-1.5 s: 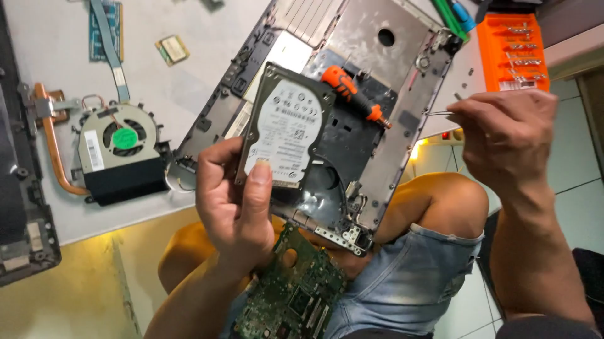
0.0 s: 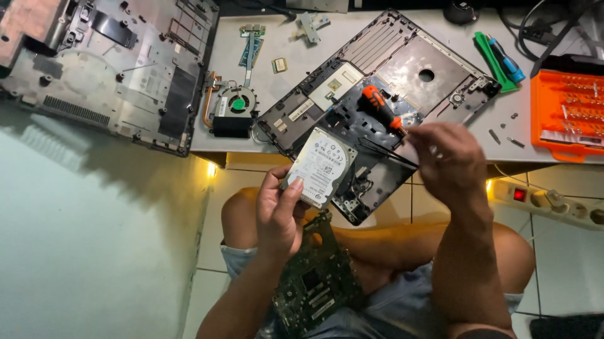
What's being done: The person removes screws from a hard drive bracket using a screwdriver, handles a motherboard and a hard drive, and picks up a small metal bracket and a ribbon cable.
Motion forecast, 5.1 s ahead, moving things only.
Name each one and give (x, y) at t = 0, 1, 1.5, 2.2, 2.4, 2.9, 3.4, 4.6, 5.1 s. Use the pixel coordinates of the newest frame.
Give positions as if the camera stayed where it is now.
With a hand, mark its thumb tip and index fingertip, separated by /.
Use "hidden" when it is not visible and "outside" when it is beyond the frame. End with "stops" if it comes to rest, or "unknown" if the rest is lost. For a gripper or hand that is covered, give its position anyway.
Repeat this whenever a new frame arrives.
2.5-inch laptop hard drive: (319, 167) (280, 222) (296, 220) (277, 218) (265, 213) (275, 221) (274, 221) (302, 226) (367, 263)
orange and black screwdriver: (384, 109) (340, 125) (323, 131) (334, 127) (336, 124) (337, 120) (334, 123) (399, 162) (375, 232)
left hand: (298, 180)/(296, 169) (253, 225)/(263, 214) (274, 225)/(278, 212) (262, 232)/(259, 213) (262, 238)/(254, 226) (279, 250)/(279, 244) (281, 247)/(281, 247) (291, 223)/(280, 201) (364, 253)/(361, 235)
right hand: (408, 137)/(403, 132) (348, 134)/(344, 123) (328, 136)/(333, 128) (343, 137)/(346, 125) (338, 131)/(344, 118) (337, 128)/(347, 118) (340, 132)/(350, 130) (385, 169)/(387, 158) (368, 240)/(363, 233)

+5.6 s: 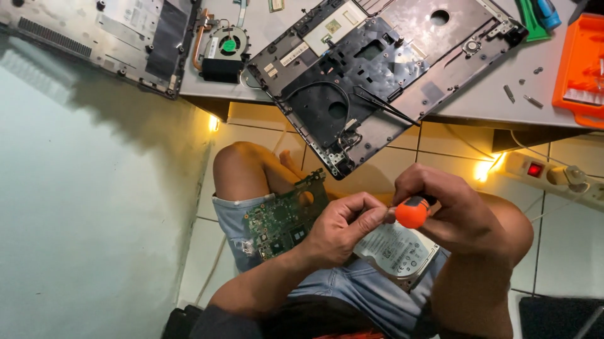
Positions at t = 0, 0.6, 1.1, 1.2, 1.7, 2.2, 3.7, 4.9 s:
2.5-inch laptop hard drive: (394, 249) (393, 251) (389, 234) (388, 232) (386, 230) (386, 218) (345, 185) (334, 176)
orange and black screwdriver: (412, 211) (413, 228) (442, 189) (439, 187) (432, 192) (474, 193) (415, 224) (409, 216)
left hand: (383, 213)/(386, 221) (383, 219)/(388, 225) (380, 211)/(390, 205) (379, 210)/(387, 207) (377, 206)/(386, 204) (374, 217)/(375, 183) (347, 200)/(342, 173) (329, 209)/(326, 182)
right hand: (395, 215)/(398, 207) (394, 232)/(392, 221) (425, 206)/(448, 161) (430, 208)/(453, 160) (426, 218)/(458, 171) (484, 213)/(547, 164) (410, 235)/(442, 222) (428, 230)/(435, 210)

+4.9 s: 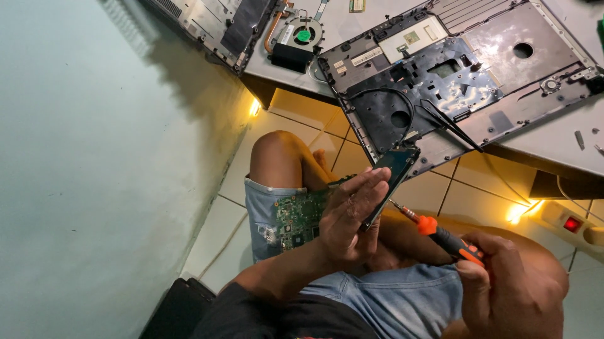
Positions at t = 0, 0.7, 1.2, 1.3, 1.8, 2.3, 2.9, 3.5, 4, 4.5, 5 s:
2.5-inch laptop hard drive: (390, 183) (384, 182) (390, 188) (389, 187) (391, 187) (392, 189) (395, 190) (387, 189) (395, 201) (390, 195) (389, 197)
orange and black screwdriver: (445, 239) (438, 239) (439, 242) (439, 242) (441, 238) (437, 242) (433, 243) (480, 246) (481, 242) (476, 242) (471, 234)
left hand: (375, 214)/(382, 187) (368, 211)/(376, 183) (370, 218)/(383, 190) (370, 218)/(383, 190) (372, 220)/(388, 194) (377, 226)/(389, 198) (381, 218)/(391, 196) (382, 201)/(360, 193) (382, 204)/(390, 180) (377, 201)/(379, 174) (381, 209)/(382, 181)
right hand: (466, 258)/(474, 239) (441, 261)/(465, 238) (435, 251)/(452, 243) (435, 249)/(447, 243) (427, 243)/(448, 222) (427, 250)/(445, 227) (425, 250)/(433, 229) (460, 246)/(486, 228) (461, 241)/(484, 225) (466, 239)/(479, 226) (457, 233)/(471, 218)

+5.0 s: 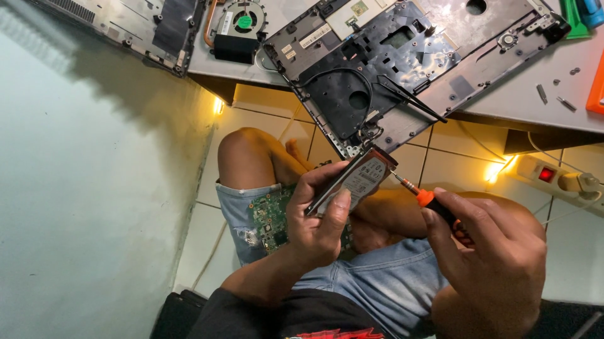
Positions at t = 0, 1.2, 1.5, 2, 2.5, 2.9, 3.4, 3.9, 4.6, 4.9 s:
2.5-inch laptop hard drive: (352, 185) (348, 199) (350, 200) (346, 198) (349, 199) (334, 164) (336, 171) (341, 175) (346, 183) (343, 184)
orange and black screwdriver: (440, 209) (430, 209) (429, 208) (424, 206) (426, 204) (428, 220) (404, 219) stops
left hand: (345, 198)/(343, 168) (355, 209)/(353, 188) (358, 210)/(356, 188) (355, 207)/(352, 184) (357, 209)/(355, 188) (323, 172)/(319, 149) (331, 184)/(322, 155) (338, 189)/(330, 159) (351, 197)/(348, 170) (350, 197)/(347, 170)
right hand: (426, 210)/(438, 193) (419, 213)/(441, 199) (406, 216)/(439, 193) (410, 211)/(434, 193) (416, 204)/(428, 192) (416, 221)/(430, 208) (398, 217)/(404, 207) (385, 226)/(404, 198) (389, 218)/(402, 204) (393, 220)/(406, 206)

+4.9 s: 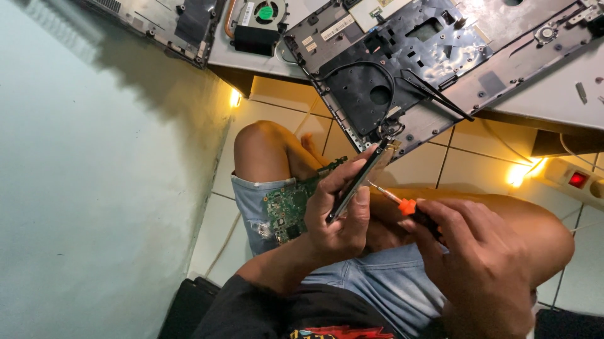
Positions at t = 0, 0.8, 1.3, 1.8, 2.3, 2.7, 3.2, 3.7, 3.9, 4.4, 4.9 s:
2.5-inch laptop hard drive: (358, 180) (424, 225) (443, 219) (446, 219) (443, 222) (439, 229) (438, 231) (442, 226) (449, 217) (455, 219) (451, 223)
orange and black screwdriver: (421, 217) (508, 217) (521, 224) (524, 221) (513, 218) (517, 222) (521, 224) (519, 221) (513, 217) (528, 213) (529, 218)
left hand: (365, 193)/(362, 165) (426, 237)/(437, 214) (433, 242)/(448, 234) (435, 244)/(454, 237) (438, 241)/(444, 226) (440, 239)/(443, 219) (428, 231)/(429, 212) (433, 235)/(436, 214) (444, 239)/(452, 224) (447, 252)/(468, 248) (456, 253)/(475, 259)
right hand: (408, 218)/(422, 205) (468, 230)/(471, 213) (484, 232)/(479, 217) (484, 226)/(482, 216) (474, 224)/(474, 211) (474, 232)/(477, 212) (478, 238)/(479, 213) (480, 231)/(480, 212) (477, 217)/(477, 206) (494, 222)/(494, 202) (486, 229)/(504, 183)

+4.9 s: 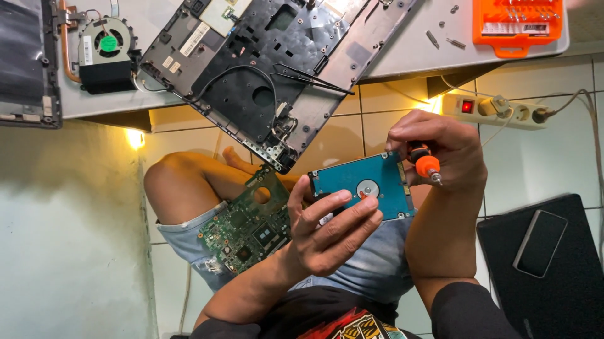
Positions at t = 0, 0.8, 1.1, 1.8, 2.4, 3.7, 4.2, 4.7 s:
2.5-inch laptop hard drive: (362, 190) (370, 191) (371, 193) (375, 194) (375, 196) (368, 158) stops
orange and black screwdriver: (424, 160) (436, 165) (437, 168) (437, 165) (436, 164) (435, 121) (432, 117) (433, 116)
left hand: (371, 219)/(388, 218) (385, 217)/(384, 217) (382, 223)/(384, 218) (391, 220)/(387, 223) (390, 226)/(391, 223) (327, 203)/(335, 166) (338, 206)/(338, 167) (333, 199)/(337, 166)
right hand: (397, 182)/(394, 136) (417, 177)/(414, 149) (444, 182)/(417, 151) (435, 181)/(417, 151) (429, 180)/(417, 158) (403, 127)/(407, 119) stops

